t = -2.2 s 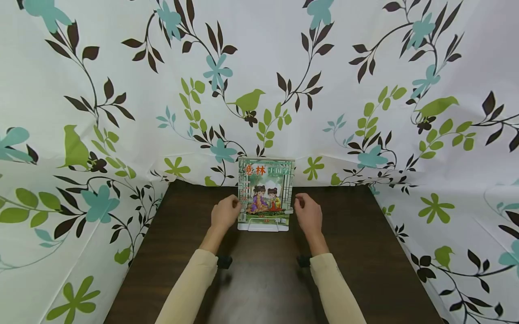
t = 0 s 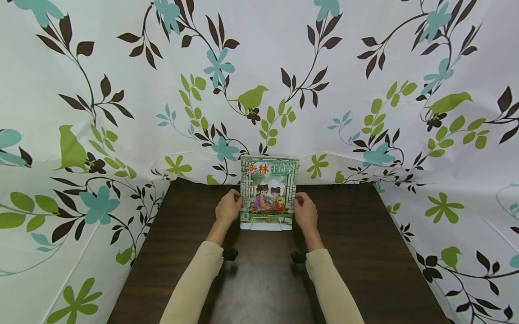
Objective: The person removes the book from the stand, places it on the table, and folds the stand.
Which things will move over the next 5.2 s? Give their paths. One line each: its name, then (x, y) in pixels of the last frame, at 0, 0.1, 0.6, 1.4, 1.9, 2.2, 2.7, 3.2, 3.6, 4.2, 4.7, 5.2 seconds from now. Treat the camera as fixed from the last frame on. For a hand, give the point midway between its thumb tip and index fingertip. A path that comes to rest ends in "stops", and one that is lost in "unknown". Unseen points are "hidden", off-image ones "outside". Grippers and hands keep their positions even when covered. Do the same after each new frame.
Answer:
green illustrated book: (268, 189) (268, 189) (268, 189) (268, 187) (267, 186) (267, 185) (267, 183) (267, 180) (268, 177) (269, 175) (271, 172) (275, 168)
left hand: (237, 198) (237, 198) (237, 199) (237, 195) (237, 194) (237, 193) (237, 190) (237, 188) (238, 184) (239, 181) (239, 178) (243, 174)
right hand: (293, 198) (293, 198) (293, 198) (293, 196) (294, 194) (293, 193) (294, 189) (294, 187) (294, 185) (295, 182) (297, 180) (301, 178)

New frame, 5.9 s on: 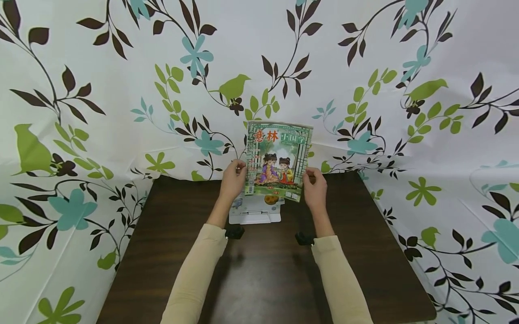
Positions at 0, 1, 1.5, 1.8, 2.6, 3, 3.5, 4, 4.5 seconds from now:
green illustrated book: (277, 161) (303, 170) (312, 175) (316, 179) (321, 188) (323, 194) (322, 200) stops
left hand: (243, 167) (270, 172) (280, 177) (285, 181) (291, 189) (294, 196) (295, 199) stops
right hand: (304, 172) (329, 181) (339, 187) (344, 191) (348, 201) (350, 205) (349, 209) stops

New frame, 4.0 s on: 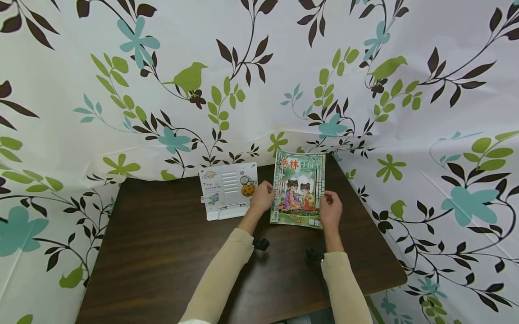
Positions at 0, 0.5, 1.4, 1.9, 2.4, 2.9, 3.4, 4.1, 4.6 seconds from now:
green illustrated book: (298, 189) (297, 190) (297, 194) (297, 197) stops
left hand: (271, 192) (270, 193) (273, 195) (274, 197) (273, 201) stops
right hand: (324, 196) (323, 196) (321, 196) (322, 199) (322, 199) (323, 202) (325, 205) stops

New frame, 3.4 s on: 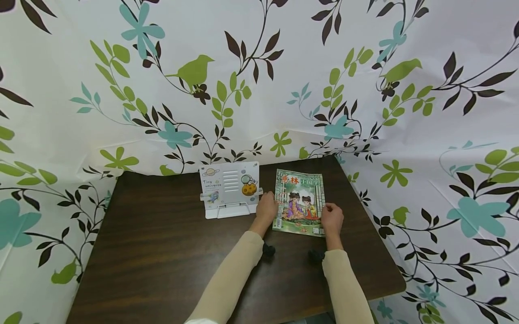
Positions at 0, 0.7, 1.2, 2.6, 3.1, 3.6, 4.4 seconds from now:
left hand: (274, 203) (273, 203) (275, 205) (214, 167) (209, 164) stops
right hand: (327, 207) (325, 209) (325, 209) (252, 213) (250, 215) stops

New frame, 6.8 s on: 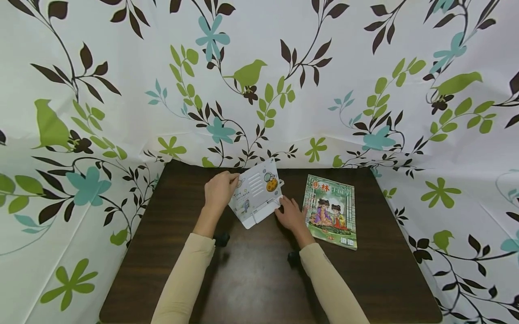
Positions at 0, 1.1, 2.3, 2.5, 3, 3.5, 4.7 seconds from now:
left hand: (236, 177) (236, 182) (240, 189) (241, 191) (244, 194) (247, 196) (244, 205)
right hand: (276, 205) (275, 201) (273, 196) (273, 195) (272, 194) (271, 193) (258, 175)

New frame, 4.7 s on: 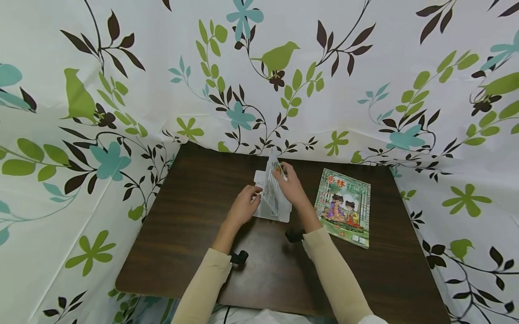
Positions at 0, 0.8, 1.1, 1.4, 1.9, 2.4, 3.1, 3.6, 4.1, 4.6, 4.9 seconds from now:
left hand: (259, 195) (262, 193) (267, 190) (268, 193) (272, 191) (273, 190) (274, 185) (271, 181) (263, 179) (263, 180) (269, 180)
right hand: (276, 165) (264, 172) (264, 171) (265, 172) (269, 173) (269, 173) (272, 172) (276, 170) (280, 171) (287, 171) (288, 170)

